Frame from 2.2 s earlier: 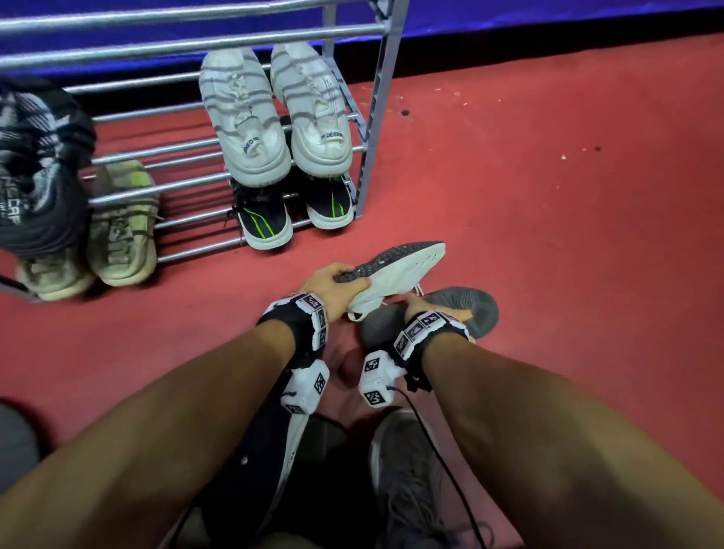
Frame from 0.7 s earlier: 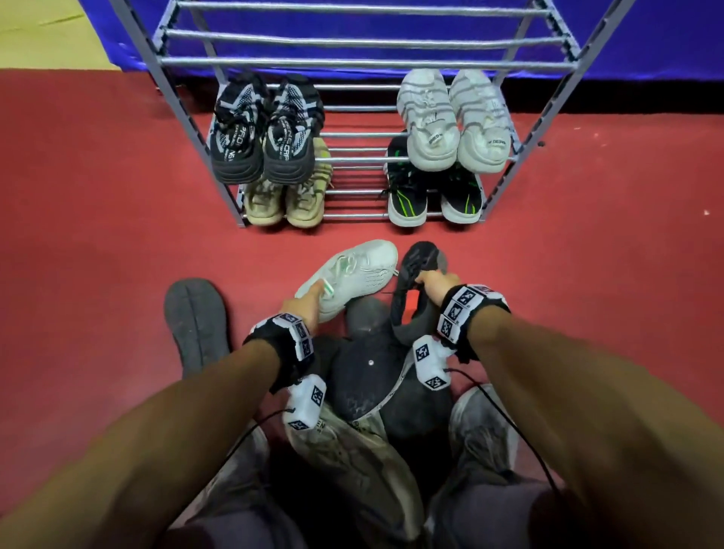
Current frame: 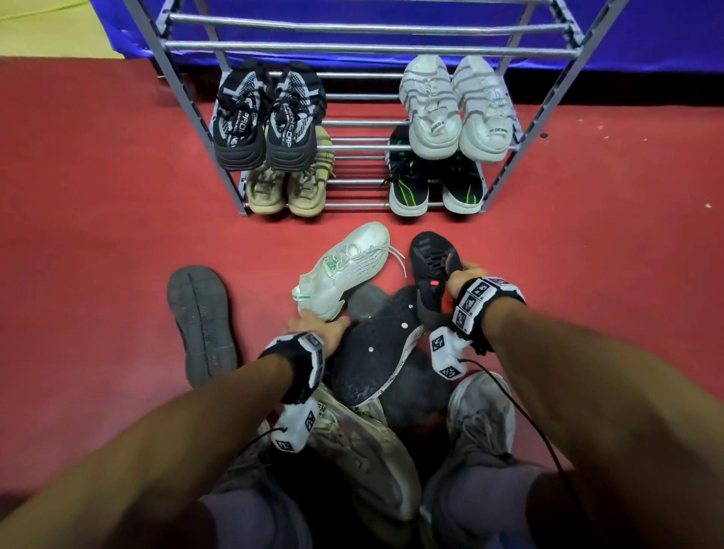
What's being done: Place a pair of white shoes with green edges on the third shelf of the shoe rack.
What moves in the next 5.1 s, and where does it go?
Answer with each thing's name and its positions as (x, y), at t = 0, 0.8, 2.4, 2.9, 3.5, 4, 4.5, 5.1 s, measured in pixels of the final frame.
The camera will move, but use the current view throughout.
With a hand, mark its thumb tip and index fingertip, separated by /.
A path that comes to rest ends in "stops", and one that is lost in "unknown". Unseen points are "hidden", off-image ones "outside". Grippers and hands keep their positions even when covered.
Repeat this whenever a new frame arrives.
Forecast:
white shoe with green trim: (343, 267) (343, 267) (351, 260) (349, 264) (369, 284) (384, 323) (387, 298) (383, 280)
white shoe with green trim: (376, 349) (388, 344) (404, 264) (404, 267) (415, 247) (380, 267) (367, 266) (335, 269)
black shoe with red trim: (434, 277) (443, 277) (446, 237) stops
left hand: (360, 312)/(327, 321) (412, 371)/(388, 308) (332, 278)/(310, 270) (319, 279)/(313, 277) (351, 293)/(361, 295) (358, 267)/(366, 292) (346, 284)/(347, 287) (323, 288)/(328, 284)
right hand: (454, 275)/(451, 271) (422, 289)/(437, 263) (406, 263)/(409, 278) (408, 276)/(404, 271) (431, 262)/(419, 268) (386, 265)/(382, 280) (379, 286)/(396, 279) (397, 285)/(409, 281)

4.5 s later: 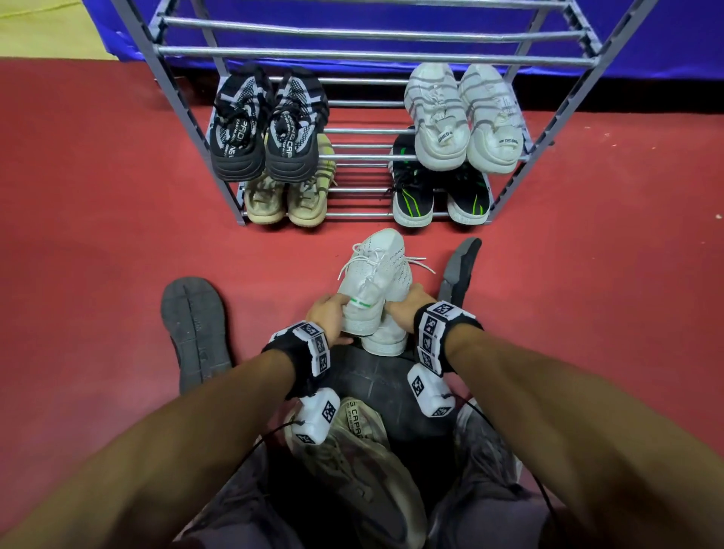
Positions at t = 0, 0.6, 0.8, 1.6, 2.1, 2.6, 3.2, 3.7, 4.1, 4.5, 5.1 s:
white shoe with green trim: (391, 315) (387, 295) (386, 297) (390, 277) (402, 230) (388, 71) (335, 20) (325, 18) (316, 1) outside outside
white shoe with green trim: (370, 281) (336, 285) (335, 291) (341, 287) (334, 241) (267, 79) outside (238, 13) (232, 2) outside outside
left hand: (348, 300)/(349, 302) (324, 304)/(329, 300) (322, 318)/(329, 311) (336, 288)/(337, 285) (307, 231)/(309, 234) (250, 74)/(268, 59) outside (226, 11)/(242, 38) (224, 29)/(219, 32) (189, 14)/(200, 8) (200, 7)/(192, 33)
right hand: (382, 302)/(400, 294) (402, 300)/(414, 295) (401, 304)/(402, 297) (408, 271)/(400, 263) (434, 225)/(416, 216) (435, 64)/(428, 30) (366, 5)/outside (318, 28)/(339, 58) (319, 44)/(325, 33) (298, 25)/(295, 7) (290, 41)/(321, 48)

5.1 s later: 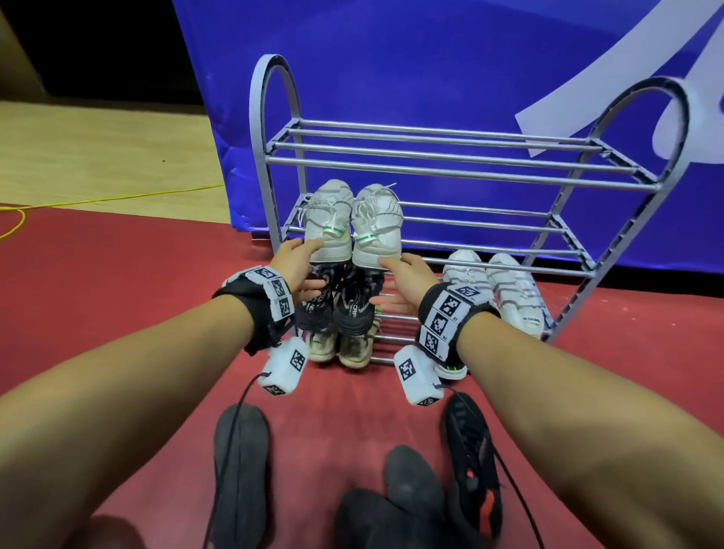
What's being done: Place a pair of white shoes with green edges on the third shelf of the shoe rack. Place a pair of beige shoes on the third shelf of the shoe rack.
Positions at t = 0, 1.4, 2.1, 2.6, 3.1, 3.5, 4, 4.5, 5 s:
beige shoe with pink and grey stripes: outside outside outside outside (399, 541) (397, 519) (409, 522) (440, 460) (426, 462)
black shoe with orange arrow marks: (382, 522) outside outside outside outside (442, 484) stops
left hand: (324, 237)/(310, 243) (353, 518)/(350, 527) outside outside (387, 515)/(376, 489) (391, 497)/(380, 470) (373, 516)/(346, 502) (374, 417)/(365, 436) (392, 390)/(389, 406)
right hand: (375, 257)/(391, 255) (394, 518)/(399, 500) (389, 537)/(398, 505) outside/(399, 499) (412, 482)/(398, 468) (390, 498)/(398, 481) (410, 468)/(420, 468) (441, 415)/(436, 397) (392, 499)/(434, 416)

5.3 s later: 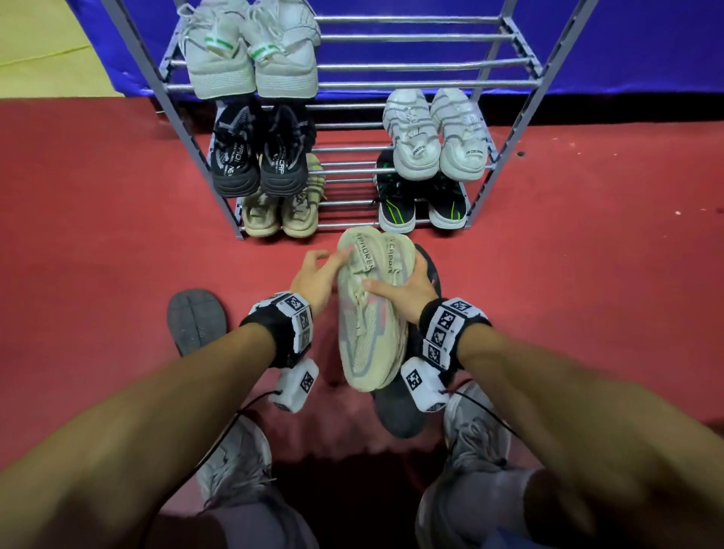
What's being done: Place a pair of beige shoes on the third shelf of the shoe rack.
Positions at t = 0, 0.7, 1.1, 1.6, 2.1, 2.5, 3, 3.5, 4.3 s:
beige shoe with pink and grey stripes: (366, 309) (392, 176) (416, 52) (414, 59) (413, 40) (416, 55) (415, 34) (425, 57) (427, 35)
beige shoe with pink and grey stripes: (396, 289) (430, 185) (451, 85) (448, 87) (454, 62) (478, 65) (494, 31) (500, 52) (500, 30)
left hand: (353, 248)/(337, 256) (406, 196)/(389, 179) (417, 72)/(406, 70) (425, 60)/(396, 66) (402, 62)/(397, 36) (398, 70)/(400, 49) (411, 35)/(394, 17) (452, 87)/(406, 65) (447, 72)/(415, 54)
right hand: (361, 282)/(404, 251) (425, 124)/(438, 138) (454, 61)/(444, 54) (454, 73)/(456, 56) (476, 47)/(469, 31) (493, 67)/(480, 81) (500, 70)/(511, 26) (496, 94)/(509, 85) (503, 83)/(515, 61)

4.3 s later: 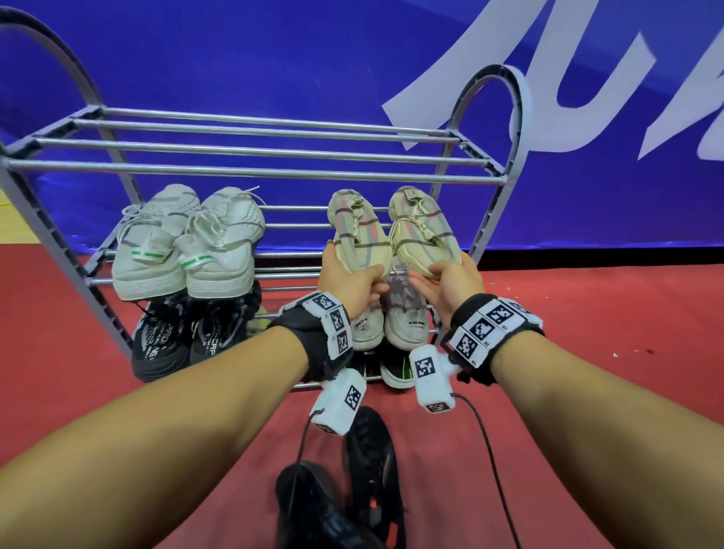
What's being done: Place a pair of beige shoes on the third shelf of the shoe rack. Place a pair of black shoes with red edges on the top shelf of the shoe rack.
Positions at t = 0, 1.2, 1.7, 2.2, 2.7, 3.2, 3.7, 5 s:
beige shoe with pink and grey stripes: (360, 234) (348, 308) stops
beige shoe with pink and grey stripes: (423, 232) (429, 254) stops
black shoe with red trim: (374, 477) (374, 477) (366, 471) (371, 469) (365, 492) (367, 488) (364, 488) (365, 479)
black shoe with orange arrow marks: (317, 509) (317, 509) (336, 539) (342, 547) (305, 544) (252, 548) (252, 545) hidden
left hand: (379, 268)/(350, 248) (328, 427)/(300, 409) (332, 494)/(295, 478) (355, 522)/(275, 495) (301, 516)/(271, 498) (234, 526)/(236, 493) (282, 508)/(262, 491) (263, 460)/(259, 482)
right hand: (432, 275)/(440, 253) (371, 406)/(360, 426) (382, 483)/(369, 478) (386, 520)/(395, 511) (378, 521)/(377, 515) (387, 522)/(386, 497) (355, 503)/(347, 493) (305, 548)/outside

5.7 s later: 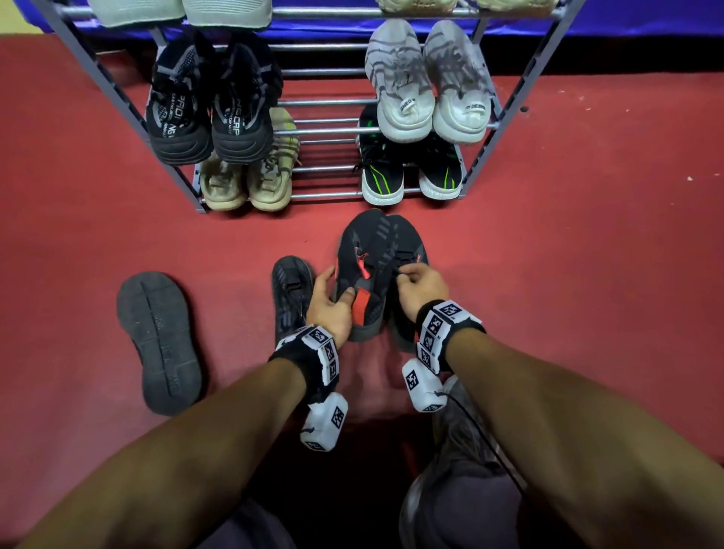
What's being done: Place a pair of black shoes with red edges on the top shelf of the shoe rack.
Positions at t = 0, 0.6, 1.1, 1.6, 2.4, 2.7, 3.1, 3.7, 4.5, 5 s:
black shoe with red trim: (406, 269) (397, 283) (391, 286) (411, 253) outside outside outside outside outside outside
black shoe with red trim: (364, 274) (355, 282) (339, 276) (312, 239) outside outside hidden outside outside outside
left hand: (352, 289)/(335, 269) (347, 298)/(328, 278) (325, 282)/(315, 266) (292, 229)/(278, 208) outside outside outside outside outside outside
right hand: (399, 277)/(398, 274) (396, 316)/(401, 311) (399, 281)/(418, 269) (444, 232)/(440, 252) outside outside outside outside outside outside

